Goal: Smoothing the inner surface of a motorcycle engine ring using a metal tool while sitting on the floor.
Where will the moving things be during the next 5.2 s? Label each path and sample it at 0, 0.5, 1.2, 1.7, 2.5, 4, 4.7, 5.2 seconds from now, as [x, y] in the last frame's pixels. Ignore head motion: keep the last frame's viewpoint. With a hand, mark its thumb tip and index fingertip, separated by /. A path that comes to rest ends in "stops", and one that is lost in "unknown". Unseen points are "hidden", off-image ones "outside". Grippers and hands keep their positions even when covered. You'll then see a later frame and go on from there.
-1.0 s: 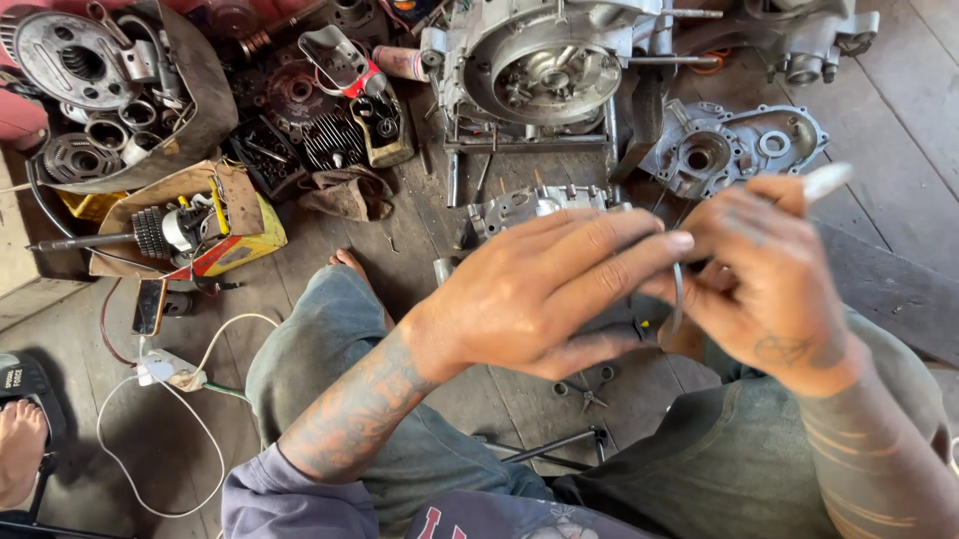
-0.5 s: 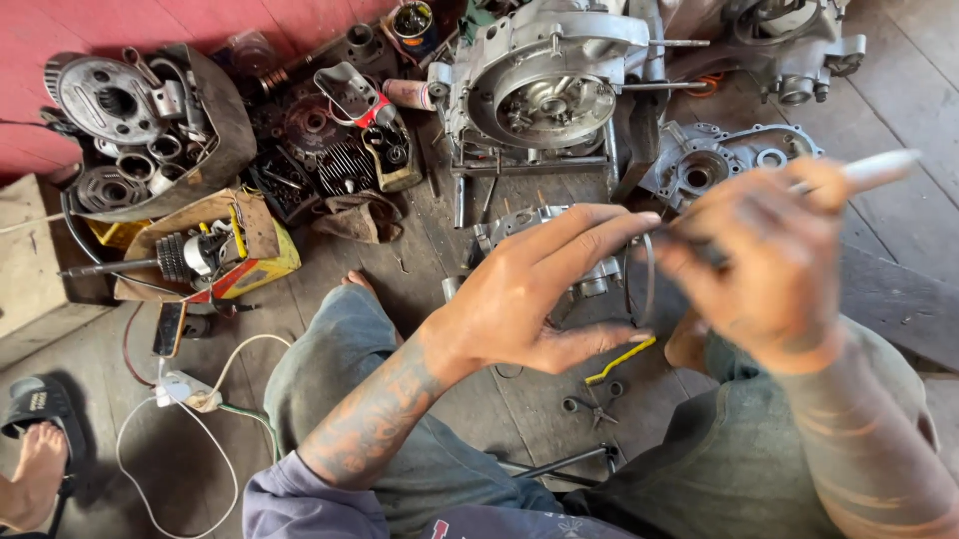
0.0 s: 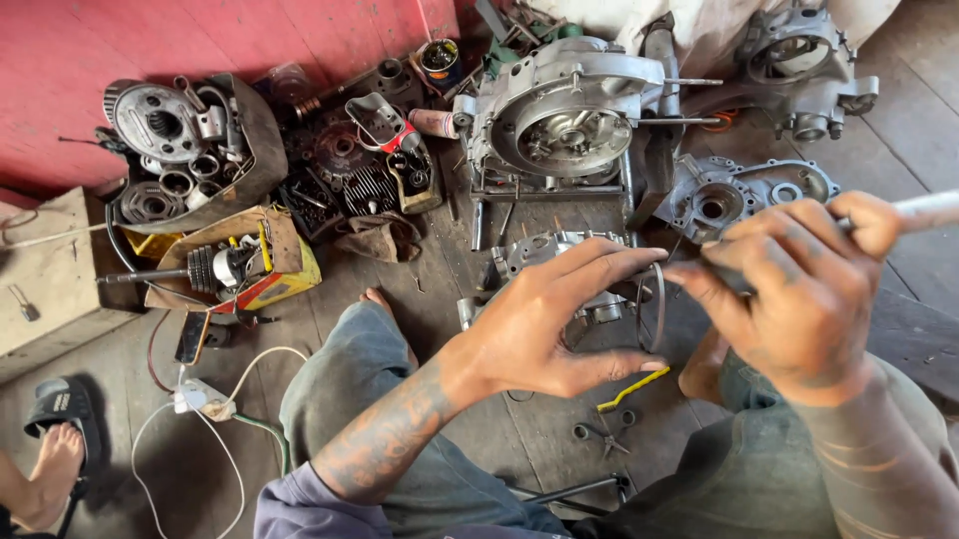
thin metal engine ring: [653, 307] [655, 316] [677, 318] [676, 317] [634, 272] [659, 319] [657, 316] [665, 328]
metal file with white handle: [817, 232] [783, 263] [776, 311] [776, 307] [744, 334] [768, 288] [791, 271] [785, 268]
left hand: [654, 373]/[659, 252] [658, 379]/[662, 277] [673, 377]/[688, 300] [668, 368]/[682, 306] [649, 335]/[640, 221] [656, 392]/[662, 255] [660, 380]/[665, 262] [663, 400]/[675, 280]
right hand: [667, 265]/[718, 267] [688, 290]/[746, 267] [709, 324]/[756, 303] [698, 327]/[730, 302] [667, 340]/[699, 350] [663, 328]/[691, 327] [652, 297]/[701, 311] [677, 296]/[718, 301]

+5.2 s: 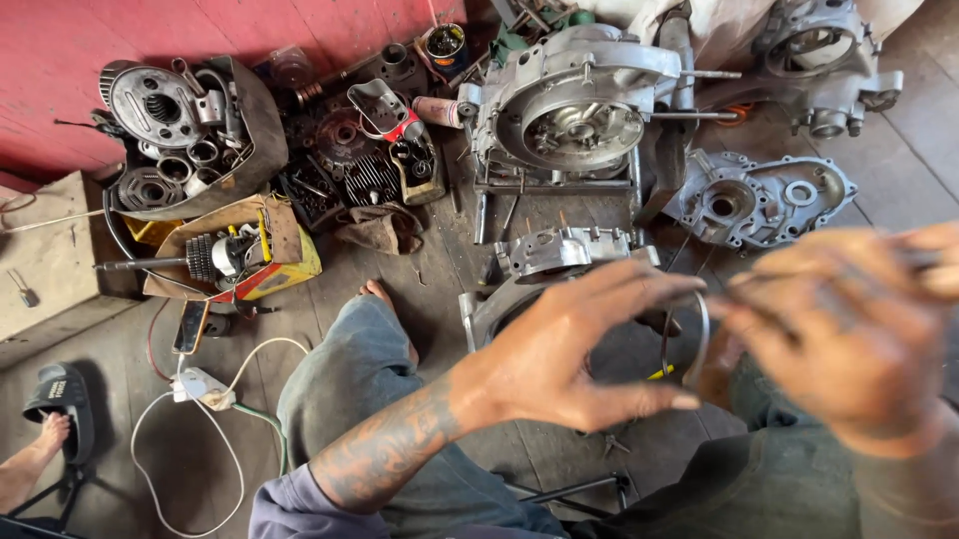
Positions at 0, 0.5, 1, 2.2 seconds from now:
thin metal engine ring: [689, 337] [686, 342] [700, 355] [660, 334]
metal file with white handle: [817, 274] [808, 296] [806, 318] [761, 327]
left hand: [685, 413]/[701, 286] [684, 417]/[697, 299] [684, 415]/[705, 326] [636, 393]/[690, 276]
right hand: [699, 300]/[741, 305] [731, 304]/[770, 297] [890, 298]/[897, 328] [731, 328]/[718, 330]

